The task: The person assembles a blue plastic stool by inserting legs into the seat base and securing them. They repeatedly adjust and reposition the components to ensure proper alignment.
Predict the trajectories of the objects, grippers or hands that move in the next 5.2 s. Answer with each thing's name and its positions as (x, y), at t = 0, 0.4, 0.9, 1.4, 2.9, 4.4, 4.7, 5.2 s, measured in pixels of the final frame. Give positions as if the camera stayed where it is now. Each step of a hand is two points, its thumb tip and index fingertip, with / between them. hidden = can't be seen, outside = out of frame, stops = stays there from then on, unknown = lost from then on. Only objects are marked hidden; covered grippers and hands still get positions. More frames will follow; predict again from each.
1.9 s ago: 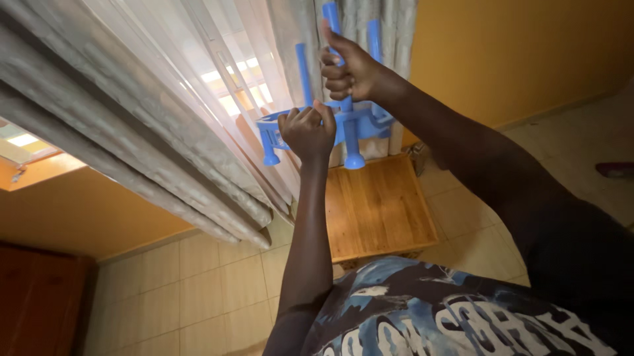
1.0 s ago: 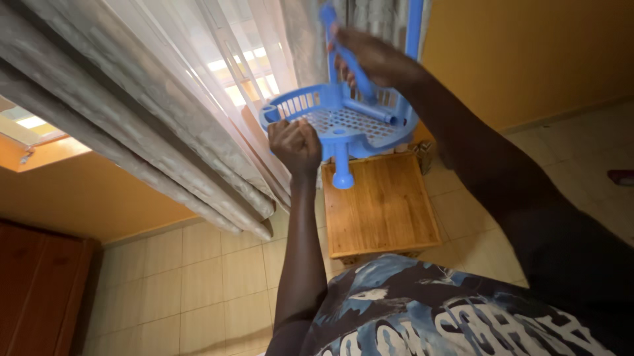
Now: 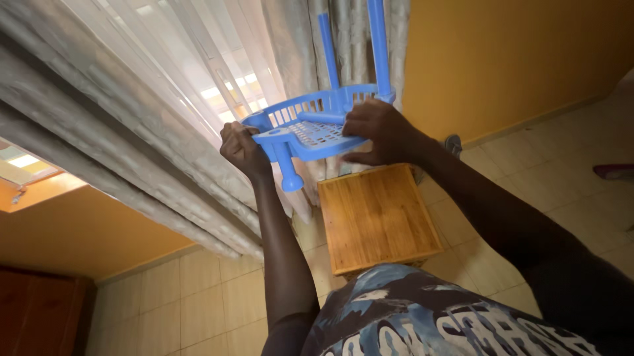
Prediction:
round blue plastic basket tray: (315, 123) (322, 115) (316, 114) (301, 108) (288, 110) (303, 108) (286, 102) (303, 98)
blue plastic tube: (379, 44) (381, 48) (368, 53) (330, 55) (338, 61) (329, 53) (333, 51) (358, 53)
blue plastic tube: (329, 51) (351, 49) (357, 45) (363, 41) hidden (385, 30) (394, 31) (411, 32)
left hand: (236, 121)/(258, 132) (244, 150)/(251, 152) (300, 116)/(317, 117) (256, 122)/(277, 120) (302, 125)/(305, 143) (285, 116)/(298, 130) (295, 124)/(301, 127) (296, 134)/(311, 133)
right hand: (344, 159)/(354, 136) (330, 149)/(340, 131) (320, 143)/(319, 120) (342, 131)/(353, 108) (340, 10)/(347, 47) (307, 17)/(316, 45) outside/(338, 41) outside/(383, 44)

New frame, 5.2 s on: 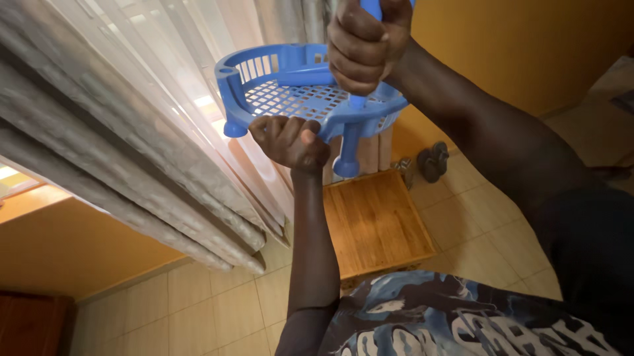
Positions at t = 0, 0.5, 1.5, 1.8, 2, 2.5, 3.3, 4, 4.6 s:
round blue plastic basket tray: (307, 92) (332, 101) (316, 97) (339, 82) (343, 82) (323, 96) (335, 100) (333, 110) (339, 106)
blue plastic tube: (365, 44) (343, 47) (332, 87) hidden hidden hidden hidden hidden hidden
blue plastic tube: (416, 25) (434, 25) (407, 22) (412, 29) (395, 37) (374, 48) (360, 40) (391, 39) (348, 121)
left hand: (301, 128)/(314, 129) (292, 124)/(309, 130) (209, 131)/(244, 127) (255, 150)/(262, 144) (314, 95)/(327, 92) (293, 92)/(308, 92) (293, 99)/(318, 90) (292, 120)/(305, 112) (306, 140)/(312, 130)
right hand: outside/(389, 36) outside/(359, 40) (364, 129)/(365, 96) (341, 126)/(349, 98) (328, 129)/(339, 105) (387, 19)/(376, 27) (352, 29)/(345, 46) outside/(376, 25) (369, 95)/(368, 78)

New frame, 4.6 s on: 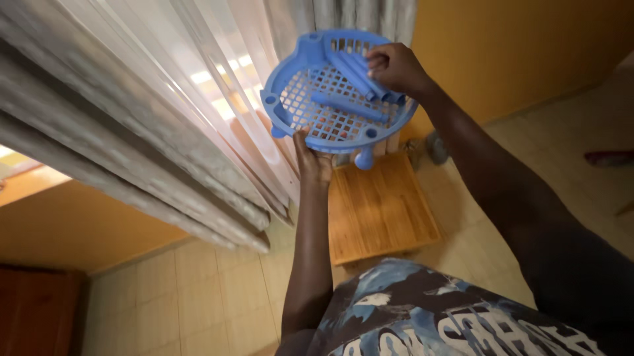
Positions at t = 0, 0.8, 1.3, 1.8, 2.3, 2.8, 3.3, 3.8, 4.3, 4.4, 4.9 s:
round blue plastic basket tray: (338, 92) (344, 131) (336, 143) (339, 174) stops
blue plastic tube: (349, 107) (344, 161) (342, 161) (333, 167) (333, 167) (333, 149) (418, 188) outside outside outside outside
pair of blue plastic tubes: (367, 76) (372, 147) (372, 147) (351, 146) (350, 142) (354, 143) (462, 185) outside outside outside outside
left hand: (303, 129)/(310, 117) (318, 170)/(323, 169) (310, 179)/(312, 186) (338, 171)/(330, 169) (339, 159)/(337, 163) (335, 144)/(335, 145) (422, 183)/(428, 183) outside outside outside outside
right hand: (371, 77)/(370, 58) (347, 176)/(350, 167) (343, 171)/(351, 167) (344, 168)/(352, 161) (348, 160)/(351, 155) (351, 163)/(356, 161) (452, 196)/(448, 202) outside outside outside outside

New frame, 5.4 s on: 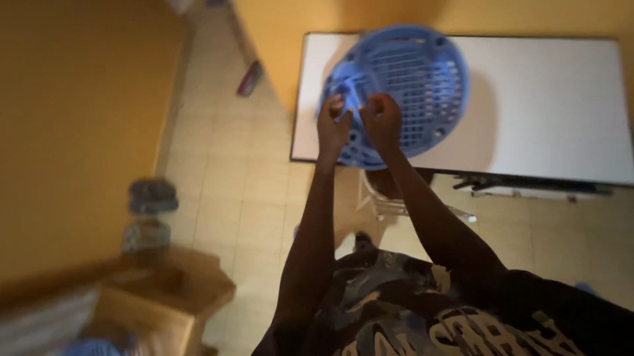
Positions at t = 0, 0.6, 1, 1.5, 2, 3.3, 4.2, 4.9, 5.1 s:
round blue plastic basket tray: (94, 348) (94, 348) (94, 348) (94, 348) (66, 315) outside outside outside outside
short blue plastic feet: hidden hidden hidden hidden hidden outside (18, 281) outside outside
left hand: (349, 108)/(338, 96) (98, 301)/(138, 244) outside outside (68, 350)/outside outside outside outside outside
right hand: (362, 109)/(370, 101) (151, 249)/(139, 234) (145, 332)/(147, 322) (150, 318)/(133, 314) (120, 303)/(111, 304) outside outside outside outside

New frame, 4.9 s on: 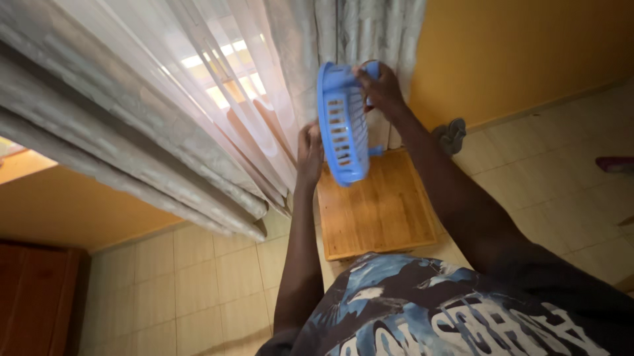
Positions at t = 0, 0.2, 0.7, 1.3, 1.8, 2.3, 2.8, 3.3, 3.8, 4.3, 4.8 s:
round blue plastic basket tray: (343, 125) (341, 129) (332, 121) (339, 132) (339, 132) (340, 131) (333, 124) (336, 123) (328, 132) (327, 124) (350, 128)
short blue plastic feet: (371, 79) (364, 87) (367, 87) (373, 99) (375, 110) (367, 115) (373, 112) (368, 105) (380, 110) (390, 109) (375, 48)
left hand: (313, 130)/(318, 125) (317, 103)/(324, 115) (311, 97)/(319, 103) (320, 106)/(328, 115) (321, 107)/(329, 112) (315, 106)/(322, 114) (314, 106)/(318, 109) (313, 105)/(319, 114) (296, 113)/(307, 122) (298, 122)/(308, 120) (322, 125)/(328, 118)
right hand: (356, 70)/(361, 74) (349, 84)/(353, 85) (353, 80)/(355, 87) (361, 89)/(361, 97) (361, 87)/(367, 88) (347, 118)/(351, 101) (361, 89)/(357, 103) (351, 103)/(355, 100) (369, 110)/(372, 98) (388, 97)/(387, 98) (381, 32)/(370, 41)

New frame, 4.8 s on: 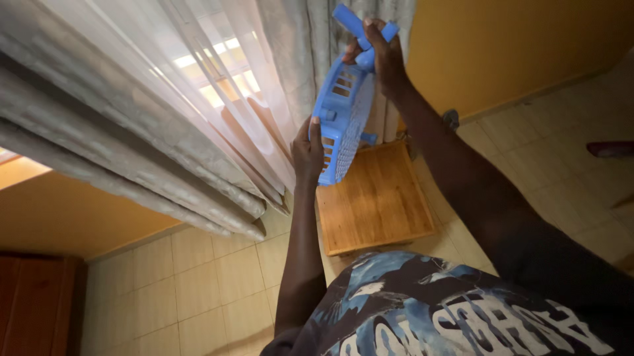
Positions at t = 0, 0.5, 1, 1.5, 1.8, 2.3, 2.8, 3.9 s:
round blue plastic basket tray: (343, 121) (354, 122) (355, 137) (327, 128) (321, 115) (329, 123) (328, 124) (317, 117)
short blue plastic feet: (366, 38) (373, 33) (345, 53) (406, 58) (376, 96) (357, 97) (357, 87) (365, 111)
left hand: (314, 119)/(320, 111) (314, 134)/(320, 123) (354, 119)/(347, 112) (315, 111)/(314, 103) (313, 112)/(309, 101) (304, 99)/(314, 108) (297, 96)/(310, 114) (300, 101)/(306, 109)
right hand: (372, 21)/(361, 30) (372, 18)/(369, 26) (338, 52)/(339, 53) (405, 50)/(406, 40) (370, 75)/(364, 86) (346, 67)/(352, 95) (338, 92)/(350, 78) (348, 82)/(346, 96)

